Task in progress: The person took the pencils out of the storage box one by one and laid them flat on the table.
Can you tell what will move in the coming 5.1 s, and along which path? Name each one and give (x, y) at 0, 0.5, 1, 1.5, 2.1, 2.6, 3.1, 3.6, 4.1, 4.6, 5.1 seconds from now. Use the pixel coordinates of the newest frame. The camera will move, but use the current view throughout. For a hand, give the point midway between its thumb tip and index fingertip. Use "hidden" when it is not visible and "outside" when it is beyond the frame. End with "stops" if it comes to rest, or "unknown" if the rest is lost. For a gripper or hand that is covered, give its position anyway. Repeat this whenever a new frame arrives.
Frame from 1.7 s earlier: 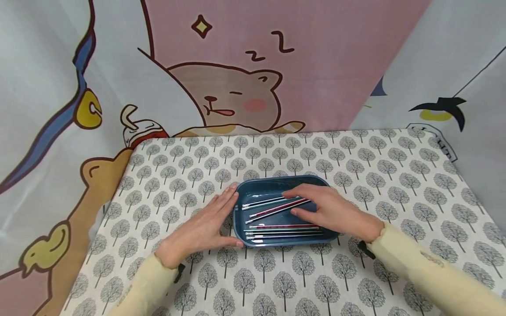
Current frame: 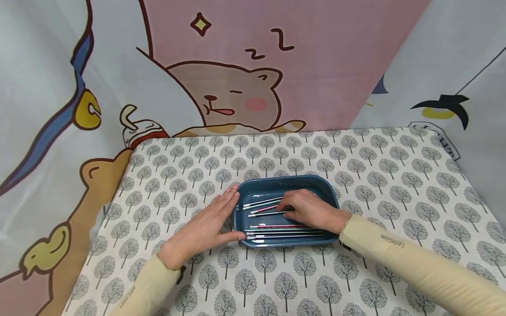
black pencil: (281, 206) (282, 206) (291, 203) (310, 200) (352, 189) (374, 186) (375, 192) (373, 196) stops
right hand: (286, 215) (288, 211) (296, 206) (314, 204) (361, 192) (383, 188) (383, 193) (378, 197) stops

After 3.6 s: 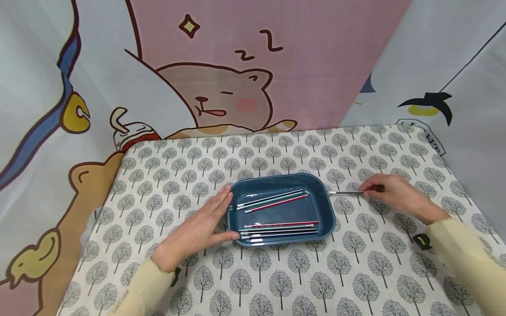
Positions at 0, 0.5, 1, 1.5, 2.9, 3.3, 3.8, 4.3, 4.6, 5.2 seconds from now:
right hand: (368, 193) (367, 194) (368, 194) (367, 194) (332, 194) (301, 209) (281, 216) (277, 219) (278, 221) (279, 224)

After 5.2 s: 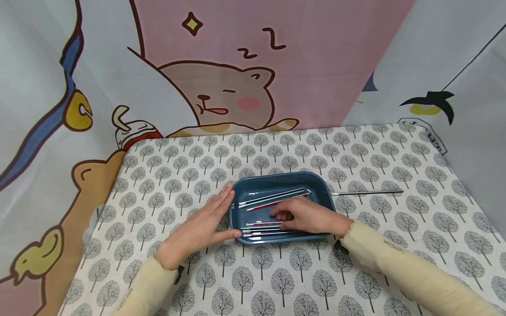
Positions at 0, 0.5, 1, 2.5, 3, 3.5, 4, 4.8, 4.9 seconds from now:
red pencil: (283, 223) (285, 224) (286, 225) (286, 212) (293, 207) (319, 200) (353, 200) (375, 201) (375, 202)
right hand: (280, 222) (283, 227) (284, 229) (286, 214) (296, 210) (324, 202) (357, 204) (377, 204) (378, 204)

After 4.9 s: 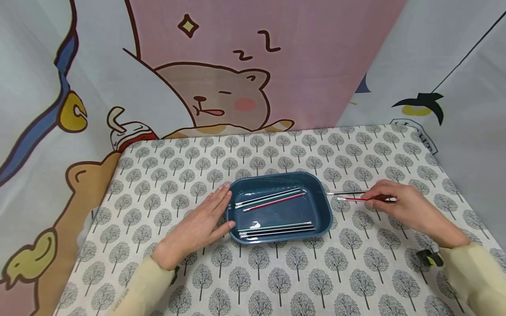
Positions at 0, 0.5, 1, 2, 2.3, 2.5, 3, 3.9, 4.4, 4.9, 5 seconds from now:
right hand: (371, 203) (368, 204) (363, 206) (362, 206) (362, 206) (361, 206) (359, 194) (276, 191) (261, 192) (256, 200) (258, 202)

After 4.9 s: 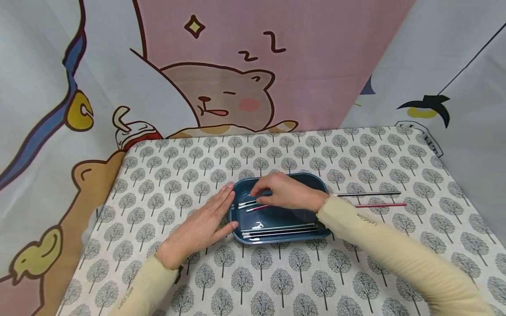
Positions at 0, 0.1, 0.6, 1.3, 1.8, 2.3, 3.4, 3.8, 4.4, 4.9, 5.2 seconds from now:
red pencil: (278, 203) (278, 203) (278, 202) (278, 202) (279, 203) (279, 203) (279, 182) (291, 177) (332, 180) (359, 181) (366, 180)
right hand: (259, 200) (261, 203) (264, 207) (267, 209) (268, 209) (268, 209) (269, 186) (283, 179) (328, 183) (355, 185) (361, 183)

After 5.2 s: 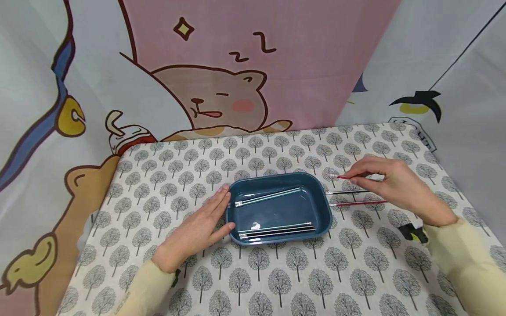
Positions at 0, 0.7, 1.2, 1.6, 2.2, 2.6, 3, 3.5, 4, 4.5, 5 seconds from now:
right hand: (355, 180) (355, 179) (351, 179) (346, 182) (345, 184) (344, 185) (344, 185) (347, 175) (336, 174) (308, 179) (288, 183)

